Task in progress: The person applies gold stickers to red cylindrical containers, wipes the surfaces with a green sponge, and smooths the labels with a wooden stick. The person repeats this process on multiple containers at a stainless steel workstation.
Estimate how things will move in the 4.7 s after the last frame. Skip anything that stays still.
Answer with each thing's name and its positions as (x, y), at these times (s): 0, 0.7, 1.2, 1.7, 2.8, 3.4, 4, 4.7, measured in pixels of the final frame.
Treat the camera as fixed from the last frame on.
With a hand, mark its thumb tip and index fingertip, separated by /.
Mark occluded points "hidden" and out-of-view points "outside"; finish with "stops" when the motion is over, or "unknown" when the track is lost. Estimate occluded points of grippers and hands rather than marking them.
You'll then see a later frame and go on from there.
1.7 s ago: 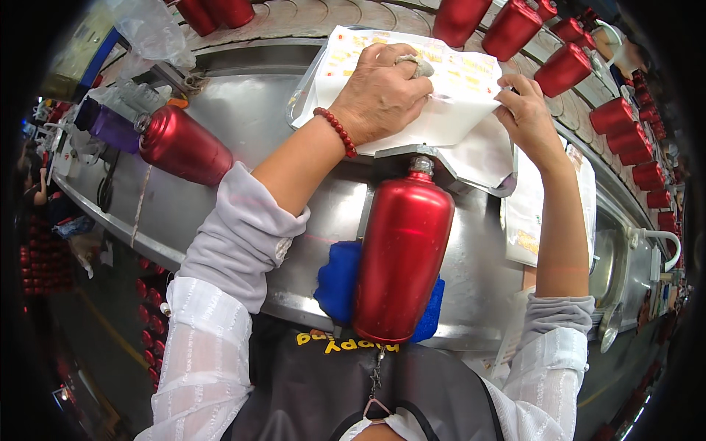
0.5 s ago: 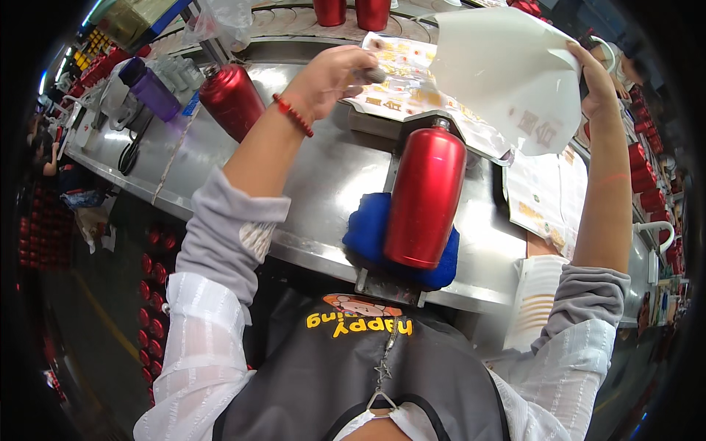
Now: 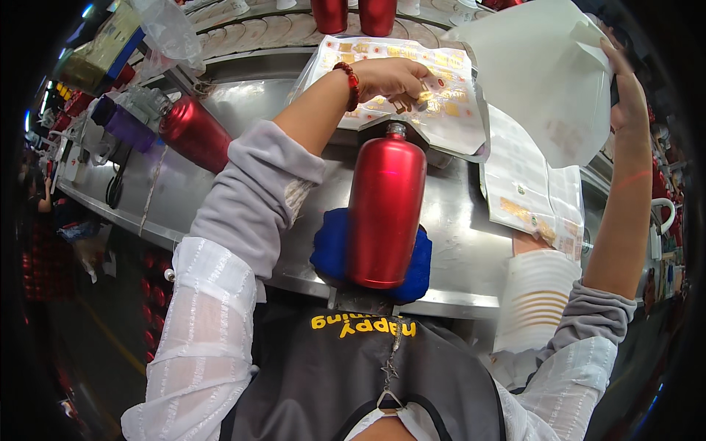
large white cover sheet: (535, 79) (557, 65) (604, 112) (537, 368) hidden hidden hidden hidden
gold character sticker: (563, 138) (571, 124) (582, 104) (547, 233) (515, 278) (487, 263) (463, 244) (512, 171)
dark green scraper pad: hidden (610, 85) (634, 158) hidden hidden hidden hidden hidden
left hand: (423, 97)/(438, 94) (525, 130)/(515, 84) (588, 113)/(574, 102) (555, 218)/(564, 216) (523, 318)/(521, 292) (465, 264)/(454, 252) (375, 271)/(349, 211) (378, 276)/(344, 203)
right hand: (612, 54)/(595, 37) (615, 49)/(601, 35) (662, 152)/(656, 134) (551, 398)/(553, 386) (511, 285)/(526, 277) (515, 267)/(507, 275) (485, 234)/(495, 234) (537, 153)/(546, 155)

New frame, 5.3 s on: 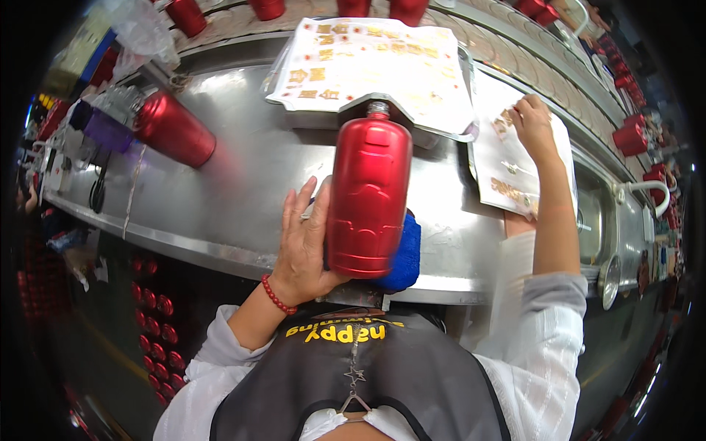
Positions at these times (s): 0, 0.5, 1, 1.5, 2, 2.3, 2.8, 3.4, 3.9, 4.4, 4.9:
gold character sticker: (505, 123) (400, 193) (379, 182) stops
left hand: (366, 269)/(326, 185) (362, 272)/(327, 179) (374, 205)/(340, 140) (368, 196)/(342, 137) (366, 190)/(342, 136) (369, 198)/(343, 138) (367, 197)/(340, 136) (360, 189)/(338, 138) (368, 140)/(358, 122) (366, 159)/(361, 123) (376, 124)/(384, 116)
right hand: (512, 110)/(516, 109) (415, 153)/(435, 148) (386, 149)/(403, 140) (385, 146)/(402, 135) (387, 149)/(396, 133) (384, 150)/(395, 136) (383, 149)/(402, 135) (418, 124)/(423, 103) (389, 171)/(412, 132) (393, 170)/(413, 133) (400, 149)/(412, 134)

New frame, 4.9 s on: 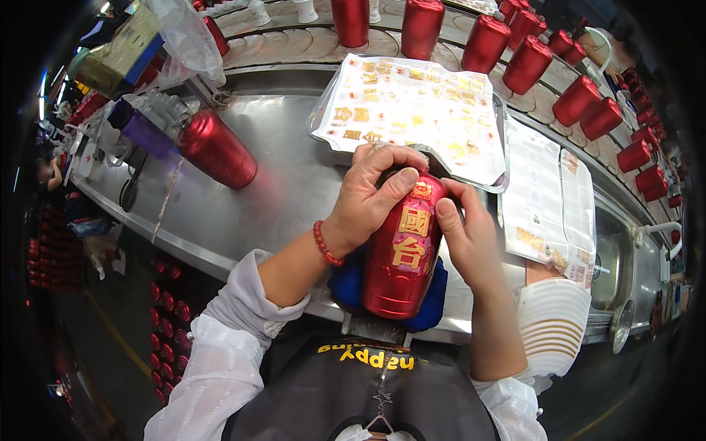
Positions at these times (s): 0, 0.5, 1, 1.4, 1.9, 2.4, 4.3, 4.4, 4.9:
dark green scraper pad: hidden hidden hidden (477, 208) (454, 251) (452, 257) hidden (418, 271) (439, 260)
left hand: (417, 177)/(423, 168) (402, 179)/(401, 142) (408, 232)/(389, 165) (400, 296)/(429, 244) (401, 246)/(384, 184) (403, 246)/(384, 180) (386, 313)/(384, 240) (391, 310)/(367, 239) (390, 303)/(364, 232)
right hand: (436, 201)/(446, 184) (443, 200)/(444, 186) (426, 253)/(450, 188) (470, 206)/(475, 190) (462, 231)/(459, 221) (463, 236)/(457, 230) (423, 215)/(425, 203) (411, 263)/(398, 250) (438, 249)/(442, 238)

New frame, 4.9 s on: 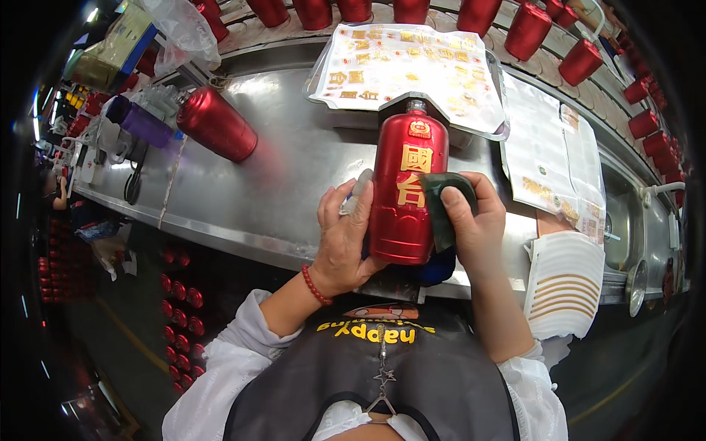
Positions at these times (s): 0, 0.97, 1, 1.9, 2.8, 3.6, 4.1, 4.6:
red bottle: (408, 187) (412, 184) (411, 184) (408, 183) (410, 186) (398, 189) (390, 197) (391, 196)
gold character sticker: (415, 169) (407, 165) (407, 164) (403, 165) (407, 166) (392, 181) (382, 196) (384, 197)
dark green scraper pad: (446, 204) hidden hidden (583, 213) hidden hidden hidden hidden
left hand: (399, 255)/(367, 181) (397, 273)/(410, 221) (397, 272)/(410, 221) (392, 266)/(404, 225) (396, 270)/(407, 224) (360, 266)/(360, 208) (361, 275)/(355, 217) (360, 273)/(357, 216)
right hand: (443, 191)/(446, 182) (576, 214)/(579, 216) (575, 214)/(578, 213) (570, 220)/(571, 208) (583, 224)/(582, 203) (561, 121)/(558, 118) (560, 113)/(558, 104) (559, 107)/(561, 106)

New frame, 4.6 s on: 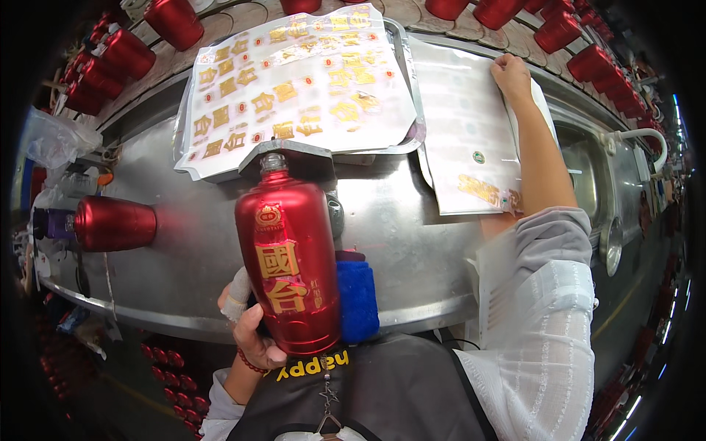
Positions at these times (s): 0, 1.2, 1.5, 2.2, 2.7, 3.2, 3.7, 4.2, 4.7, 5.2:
red bottle: (288, 262) (289, 264) (287, 257) (288, 252) (290, 246) (289, 253) (290, 264) (291, 258) (292, 257) (290, 270)
gold character sticker: (280, 267) (282, 265) (277, 253) (273, 229) (272, 223) (275, 239) (283, 269) (283, 254) (284, 244) (293, 249)
small white cover sheet: (463, 127) (463, 137) (479, 177) (538, 185) (577, 300) hidden hidden hidden hidden hidden
gold band sticker with green emblem: hidden (448, 58) (448, 58) (448, 58) (448, 58) (448, 58) (453, 59) (497, 70) (527, 103) (309, 418)
left hand: (281, 355)/(256, 303) (281, 357)/(256, 301) (278, 350)/(253, 293) (276, 341)/(248, 275) (270, 334)/(247, 268) (272, 344)/(250, 280) (284, 357)/(254, 300) (281, 349)/(254, 291) (278, 348)/(255, 284) (248, 305)/(189, 182)
right hand: (492, 64)/(495, 62) (449, 63)/(450, 59) (518, 214)/(516, 208) (566, 145)/(560, 138) (570, 319)/(564, 318) (533, 115)/(526, 103) (482, 66)/(495, 63) (530, 72)/(531, 79) (536, 82)/(540, 82) (508, 133)/(544, 117)

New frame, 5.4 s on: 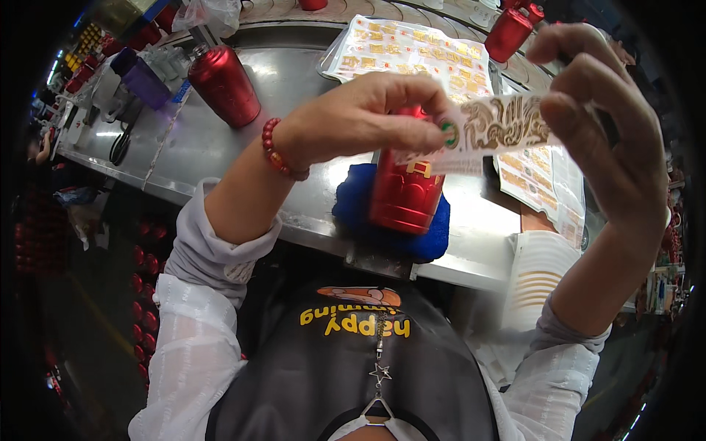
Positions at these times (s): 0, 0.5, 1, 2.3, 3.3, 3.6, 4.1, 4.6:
red bottle: (409, 182) (409, 182) (409, 182) (412, 152) (411, 156) stops
gold character sticker: (418, 166) (418, 166) (418, 166) (422, 136) stops
gold band sticker with green emblem: (452, 135) (408, 202) (412, 197) stops
left hand: (437, 142)/(449, 131) (387, 192)/(376, 198) (390, 185)/(375, 190) (410, 195)/(379, 140) (412, 188)/(379, 136) (404, 187)/(378, 136) (388, 206)/(375, 140) (387, 239)/(382, 148)
right hand: (546, 112)/(560, 118) (466, 215)/(472, 226) (466, 210)/(470, 222) (421, 236)/(421, 197) (420, 234)/(431, 187) (424, 242)/(430, 198) (426, 253)/(422, 222) (421, 248)/(426, 214)

